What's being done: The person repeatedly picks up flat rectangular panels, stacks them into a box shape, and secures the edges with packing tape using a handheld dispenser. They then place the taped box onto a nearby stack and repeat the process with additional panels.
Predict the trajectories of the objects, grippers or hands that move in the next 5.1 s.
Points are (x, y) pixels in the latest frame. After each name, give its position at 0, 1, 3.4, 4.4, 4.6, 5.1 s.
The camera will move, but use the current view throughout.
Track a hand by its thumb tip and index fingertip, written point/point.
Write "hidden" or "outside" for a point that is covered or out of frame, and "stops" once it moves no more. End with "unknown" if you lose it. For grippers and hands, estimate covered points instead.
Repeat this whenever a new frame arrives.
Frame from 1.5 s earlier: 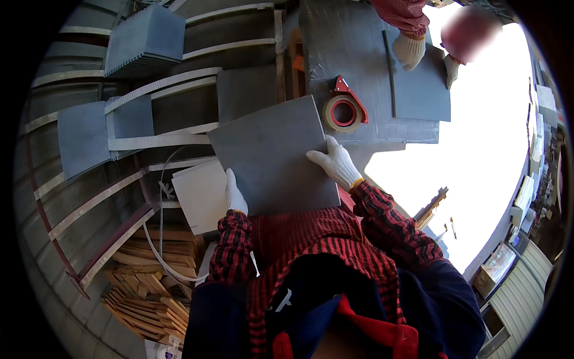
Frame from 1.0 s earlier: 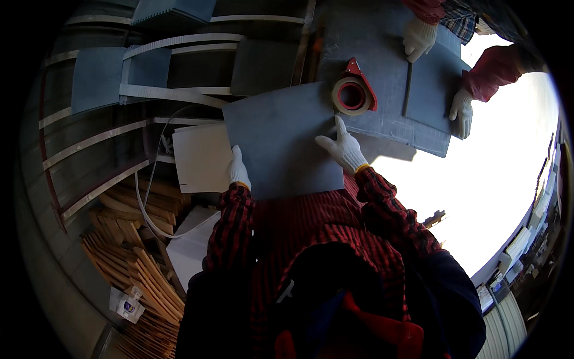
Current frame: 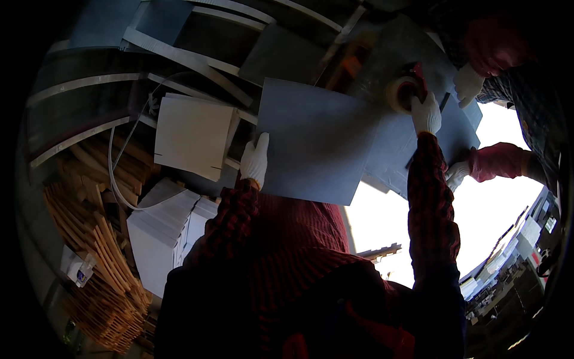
gray square panel: (316, 142) (335, 139) (331, 158) (334, 136) (339, 137) (335, 134)
loose white work glove: hidden hidden hidden (367, 126) (340, 98) (301, 180)
left hand: (262, 134)/(262, 142) (291, 149)/(292, 151) (270, 159)/(265, 138) (263, 156)/(269, 146) (252, 162)/(268, 147) (240, 167)/(264, 149)
right hand: (414, 96)/(424, 95) (369, 137)/(391, 132) (387, 155)/(389, 153) (356, 124)/(372, 107) (316, 96)/(327, 78) (294, 200)/(281, 189)

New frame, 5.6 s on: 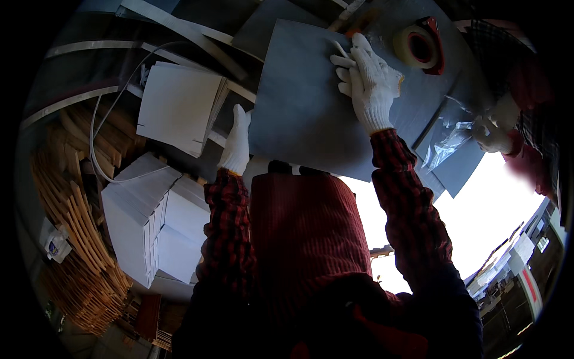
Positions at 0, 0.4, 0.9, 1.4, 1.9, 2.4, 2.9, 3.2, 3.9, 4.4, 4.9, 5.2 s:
gray square panel: (321, 101) (327, 101) (325, 103) (327, 103) (316, 97) (313, 97) (310, 100) (319, 101) (328, 108) (338, 107) (356, 154) (365, 177)
loose white work glove: (363, 72) (321, 95) (391, 95) (288, 157) (339, 188) hidden hidden hidden hidden hidden hidden hidden
left hand: (236, 104)/(256, 108) (234, 107)/(260, 113) (254, 107)/(260, 111) (253, 101)/(261, 116) (254, 103)/(253, 108) (251, 104)/(239, 107) (256, 104)/(240, 108) (271, 87)/(256, 92) outside/(251, 6) outside/(290, 10) (264, 77)/(281, 76) (292, 118)/(316, 96)
right hand: (344, 81)/(344, 63) (307, 112)/(305, 89) (386, 98)/(389, 83) (266, 173)/(266, 152) (337, 181)/(344, 173) (367, 154)/(374, 151) (361, 178)/(352, 174) (379, 173)/(360, 164) (378, 173)/(359, 167) (399, 144)/(384, 132) (375, 192)/(357, 166) (365, 213)/(350, 183)

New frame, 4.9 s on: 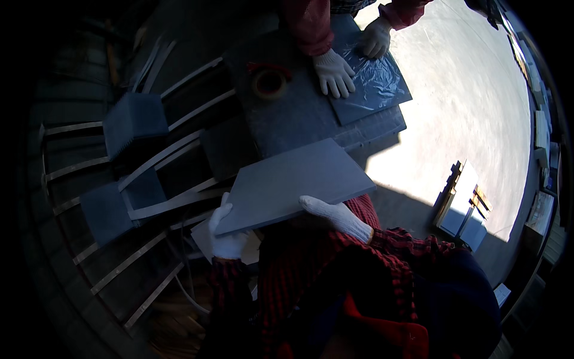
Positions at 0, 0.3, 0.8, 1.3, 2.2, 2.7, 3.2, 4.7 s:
gray square panel: (294, 184) (304, 190) (374, 159) (407, 129) (365, 78) (359, 70) stops
left hand: (227, 205)/(233, 196) (239, 214)/(244, 193) (308, 164)/(303, 138) (361, 130)/(357, 120) (346, 140)/(345, 127) (348, 137)/(353, 119) (341, 160)/(335, 151) (315, 209)/(312, 206)
right hand: (301, 197)/(295, 191) (309, 208)/(301, 200) (400, 195)/(387, 189) (441, 157)/(430, 156) (401, 99)/(397, 97) (394, 92)/(393, 89) (397, 117)/(393, 125) (388, 134)/(386, 135)

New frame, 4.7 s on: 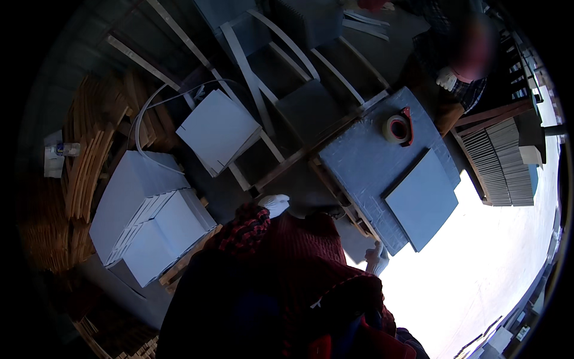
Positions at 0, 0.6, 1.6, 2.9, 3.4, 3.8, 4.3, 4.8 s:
gray square panel: hidden hidden hidden hidden hidden (236, 34) (252, 53) (258, 59)
left hand: (287, 203)/(286, 200) (250, 201)/(252, 198) (224, 95)/(223, 94) outside stops
right hand: (379, 244)/(375, 243) (341, 173)/(343, 172) (332, 164)/(333, 174) (241, 41)/(243, 31) (243, 33)/(236, 24) (243, 32)/(237, 25) (259, 46)/(259, 45) (261, 59)/(263, 60)

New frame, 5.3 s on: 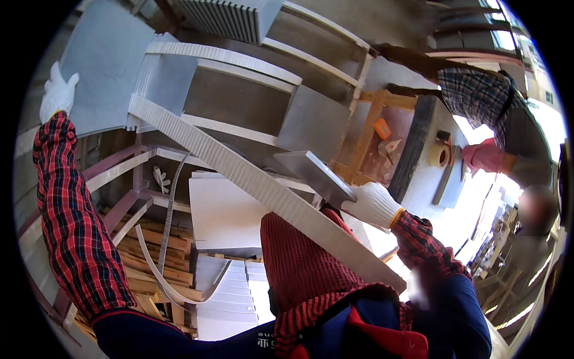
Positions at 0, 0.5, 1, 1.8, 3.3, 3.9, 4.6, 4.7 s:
loose white work glove: hidden hidden hidden hidden (398, 230) (386, 236) (403, 167) (397, 177)
gray square panel: (316, 178) (401, 218) (394, 204) (406, 209) (399, 203) (406, 212) (402, 207) (402, 207)
left hand: (73, 77)/(56, 67) (348, 191)/(346, 187) (365, 196)/(354, 192) (388, 214)/(368, 203) (353, 247)/(354, 229) (354, 247)/(361, 225) (360, 244)/(361, 227) (360, 245)/(362, 228)
right hand: (347, 204)/(348, 198) (424, 242)/(419, 237) (417, 213)/(423, 199) (393, 232)/(391, 226) (401, 226)/(400, 222) (380, 247)/(379, 239) (396, 173)/(396, 163) (391, 185)/(390, 177)

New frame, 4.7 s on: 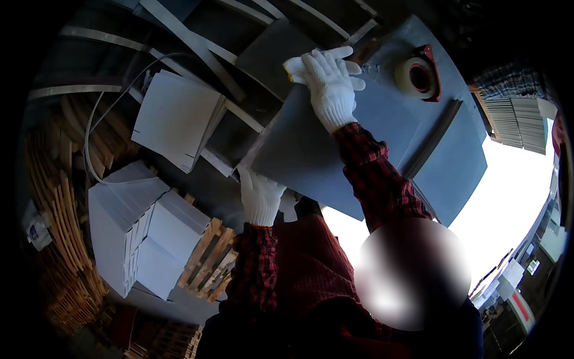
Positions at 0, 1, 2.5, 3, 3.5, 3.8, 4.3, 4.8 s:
loose white work glove: (323, 68) (400, 140) (365, 204) hidden hidden hidden hidden hidden
gray square panel: (334, 136) (341, 138) (330, 128) (320, 126) (345, 153) (396, 164) (348, 123) (378, 144)
left hand: (239, 165)/(261, 149) (252, 160)/(258, 154) (250, 153)/(254, 153) (244, 152)/(243, 152) (258, 153)/(249, 127) (286, 24)/(298, 46) (300, 82)/(315, 61) (311, 129)/(317, 117)
right hand: (313, 81)/(308, 61) (384, 140)/(393, 127) (370, 200)/(371, 197) (373, 214)/(366, 205) (371, 230)/(381, 209) (453, 227)/(432, 216) (396, 183)/(406, 170) (383, 233)/(389, 224)

